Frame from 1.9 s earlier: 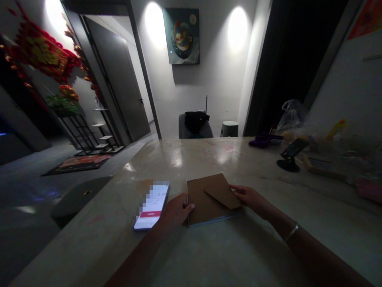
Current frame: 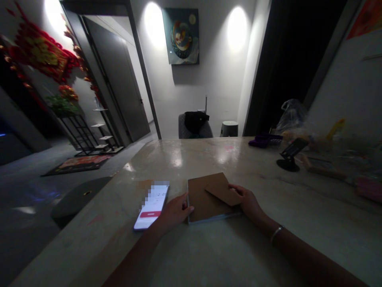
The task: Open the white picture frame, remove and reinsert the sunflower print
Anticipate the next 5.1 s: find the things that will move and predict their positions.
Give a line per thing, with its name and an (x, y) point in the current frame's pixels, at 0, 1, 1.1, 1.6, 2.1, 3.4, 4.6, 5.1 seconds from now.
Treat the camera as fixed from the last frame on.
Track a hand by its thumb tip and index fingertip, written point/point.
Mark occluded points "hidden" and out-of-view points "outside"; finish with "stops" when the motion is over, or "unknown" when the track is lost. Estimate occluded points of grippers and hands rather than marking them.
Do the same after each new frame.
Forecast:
brown backing board with stand: (211, 196) (211, 197) (212, 197) (211, 197) (212, 199) (213, 204) (215, 202) (212, 201)
left hand: (193, 208)/(192, 198) (192, 210)/(192, 197) (193, 211)/(192, 197) (192, 211)/(192, 198) (193, 210)/(194, 196) (194, 203)/(197, 200) (188, 204)/(196, 184) (193, 198)/(189, 206)
right hand: (231, 190)/(227, 186) (230, 211)/(224, 190) (232, 212)/(224, 190) (235, 201)/(225, 190) (237, 202)/(227, 194) (234, 196)/(227, 195) (239, 195)/(230, 179) (227, 200)/(220, 190)

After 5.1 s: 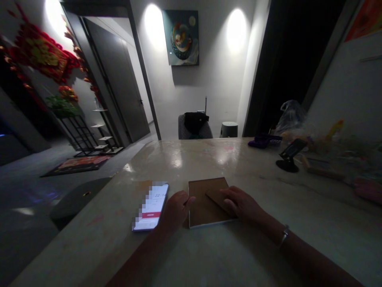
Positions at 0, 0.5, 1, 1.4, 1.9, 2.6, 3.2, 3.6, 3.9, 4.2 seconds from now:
white picture frame: (211, 203) (214, 196) (221, 183) (221, 197) (215, 198) (216, 203) (214, 200) stops
sunflower print: hidden hidden (219, 183) (220, 196) (214, 197) stops
left hand: (193, 198)/(189, 206) (189, 194)/(188, 186) (196, 197)/(195, 190) (198, 199)/(198, 189) (194, 203)/(193, 190) (195, 206)/(197, 195) (191, 192)/(197, 204) (189, 183)/(196, 205) (189, 180)/(195, 200) (189, 181)/(193, 200)
right hand: (226, 200)/(219, 190) (227, 201)/(217, 189) (228, 192)/(223, 182) (223, 210)/(214, 196) (228, 208)/(221, 205) (236, 196)/(236, 201) (236, 185)/(237, 200) (248, 176)/(242, 196) (241, 178)/(235, 195) (236, 180)/(231, 196)

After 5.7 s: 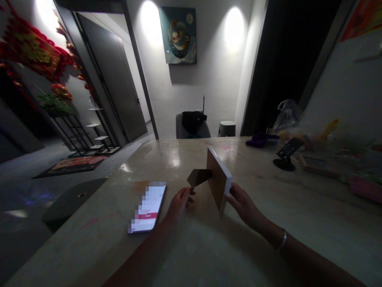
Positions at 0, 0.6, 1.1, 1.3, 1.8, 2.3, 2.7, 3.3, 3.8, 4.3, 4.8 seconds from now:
white picture frame: (220, 180) (212, 190) (208, 191) (209, 192) (211, 191) (212, 190) (210, 193) (207, 199) (207, 203) stops
brown backing board with stand: (216, 180) (212, 187) (208, 188) (209, 190) (211, 189) (212, 189) (210, 192) (207, 197) (207, 201) stops
left hand: (190, 189)/(194, 191) (194, 194)/(192, 187) (191, 194)/(188, 186) (191, 194)/(189, 185) (194, 193)/(197, 189) (194, 192)/(197, 188) (197, 196)/(202, 190) (191, 187)/(194, 183) (187, 184)/(186, 179) stops
right hand: (225, 195)/(222, 192) (221, 206)/(213, 200) (233, 191)/(229, 186) (227, 191)/(224, 186) (223, 201)/(218, 190) (225, 200)/(217, 191) (224, 199)/(218, 190) (223, 201)/(217, 194) (221, 206)/(216, 196) stops

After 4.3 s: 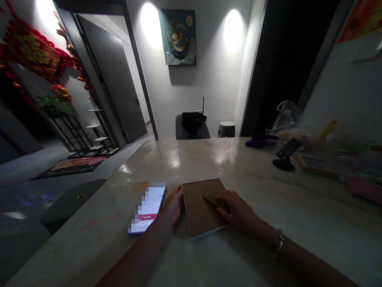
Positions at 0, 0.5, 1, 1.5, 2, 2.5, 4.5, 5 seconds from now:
brown backing board with stand: (207, 205) (207, 206) (211, 198) (211, 200) (209, 202) (207, 207) hidden (243, 179)
left hand: (186, 188)/(189, 184) (185, 187)/(186, 185) (193, 198)/(198, 189) (193, 201)/(191, 185) (194, 204)/(188, 182) (189, 197)/(184, 181) (187, 201)/(183, 190) (191, 205)/(187, 194)
right hand: (220, 210)/(216, 200) (220, 209)/(217, 200) (222, 203)/(220, 196) (222, 203)/(220, 196) (222, 205)/(219, 199) (222, 209)/(218, 202) unknown

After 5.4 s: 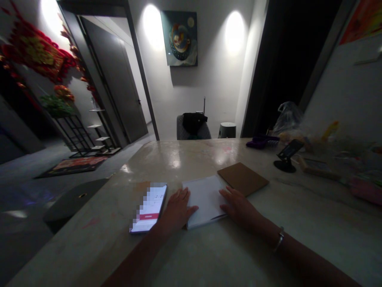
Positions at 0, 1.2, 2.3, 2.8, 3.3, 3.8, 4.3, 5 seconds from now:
sunflower print: (207, 200) (210, 192) (241, 174) (226, 182) (219, 187) (215, 190) (211, 189) (209, 192)
left hand: (196, 207)/(190, 192) (191, 200)/(190, 189) (192, 202)/(190, 191) (191, 202)/(191, 191) (200, 191)/(201, 193) (198, 194)/(192, 181) (192, 193)/(189, 179) (188, 196)/(190, 186)
right hand: (223, 206)/(219, 193) (231, 192)/(224, 189) (236, 182)/(236, 183) (225, 190)/(224, 195) (218, 198)/(214, 209) (223, 193)/(216, 196) (232, 186)/(229, 187) (230, 193)/(228, 186)

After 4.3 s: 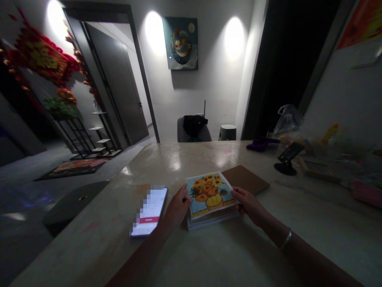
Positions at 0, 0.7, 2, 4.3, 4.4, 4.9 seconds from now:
left hand: (191, 199)/(188, 184) (187, 201)/(189, 191) (191, 204)/(190, 196) (188, 195)/(186, 185) (187, 195)/(185, 185) (188, 199)/(186, 192)
right hand: (230, 191)/(228, 192) (229, 198)/(227, 191) (231, 201)/(226, 200) (232, 186)/(229, 178) (237, 182)/(234, 175) (257, 179)/(260, 174)

